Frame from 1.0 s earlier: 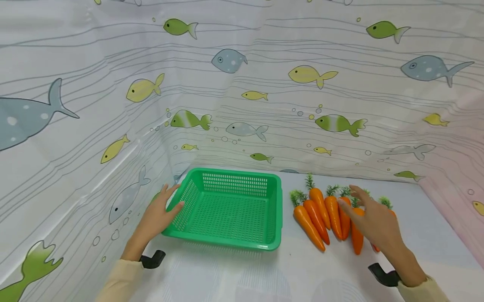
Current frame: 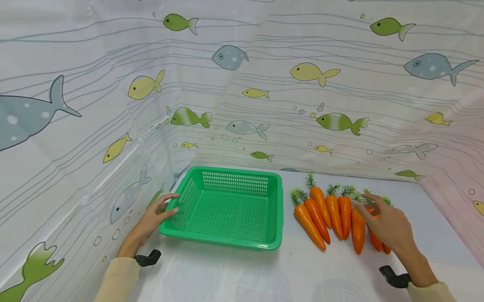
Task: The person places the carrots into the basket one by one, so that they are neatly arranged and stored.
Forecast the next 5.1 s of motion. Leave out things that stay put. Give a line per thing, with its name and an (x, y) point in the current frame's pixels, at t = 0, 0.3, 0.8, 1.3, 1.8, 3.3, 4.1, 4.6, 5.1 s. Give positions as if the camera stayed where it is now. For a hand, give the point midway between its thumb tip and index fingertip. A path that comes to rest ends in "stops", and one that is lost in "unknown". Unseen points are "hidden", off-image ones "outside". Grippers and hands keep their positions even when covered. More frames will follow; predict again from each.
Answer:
orange toy carrot: (386, 247) (386, 247) (386, 247) (392, 232) (389, 231) (382, 212) (342, 207) (322, 203) (296, 202)
right hand: (356, 202) (363, 203) (372, 204) (387, 210) (387, 216) (386, 196) (340, 185) (320, 182) (293, 183)

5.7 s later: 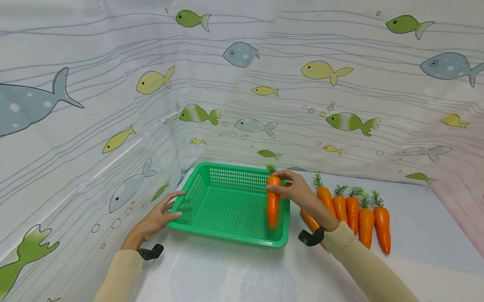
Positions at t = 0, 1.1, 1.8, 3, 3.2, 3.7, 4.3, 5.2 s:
orange toy carrot: (273, 201) (236, 199) (214, 204) (204, 206) (202, 207) (202, 208) (207, 209) (207, 209)
right hand: (266, 182) (230, 182) (208, 190) (206, 193) (203, 197) (204, 192) (226, 173) (322, 180)

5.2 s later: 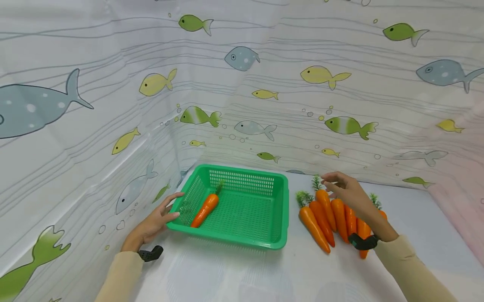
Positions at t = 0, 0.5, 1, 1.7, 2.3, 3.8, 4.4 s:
orange toy carrot: (382, 218) (382, 218) (382, 218) (382, 233) (386, 235) (391, 225) (379, 219)
right hand: (320, 182) (359, 198) (375, 206) (376, 214) (381, 220) (392, 207) (378, 201)

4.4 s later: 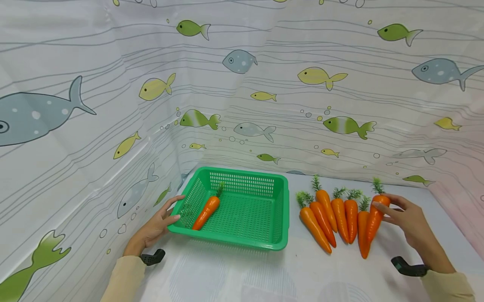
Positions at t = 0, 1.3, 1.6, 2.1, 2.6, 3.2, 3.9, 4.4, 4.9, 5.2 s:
orange toy carrot: (377, 217) (332, 202) (319, 199) (303, 199) (284, 200) (261, 200) (238, 203) (224, 208) (220, 214) (215, 214)
right hand: (378, 200) (333, 184) (318, 182) (301, 181) (281, 182) (257, 183) (233, 188) (219, 196) (214, 205) (209, 206)

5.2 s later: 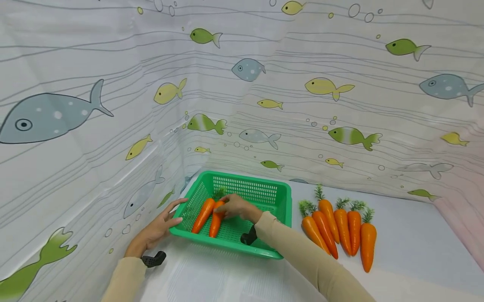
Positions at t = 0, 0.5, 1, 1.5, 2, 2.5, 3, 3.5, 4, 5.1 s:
right hand: (212, 209) (214, 208) (214, 209) (214, 209) (215, 211) (218, 209) (235, 194) (269, 181) (309, 189) (360, 216)

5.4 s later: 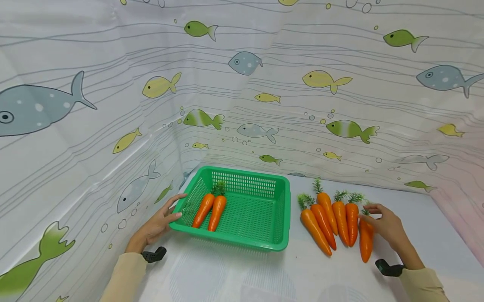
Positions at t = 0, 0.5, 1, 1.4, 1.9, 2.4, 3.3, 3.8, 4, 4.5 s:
orange toy carrot: (366, 238) (366, 240) (368, 240) (374, 225) (371, 209) (364, 207) (351, 213) (347, 218) (344, 218) (337, 217)
right hand: (360, 212) (361, 219) (362, 222) (367, 213) (362, 202) (351, 199) (336, 196) (328, 195) (326, 194) (318, 191)

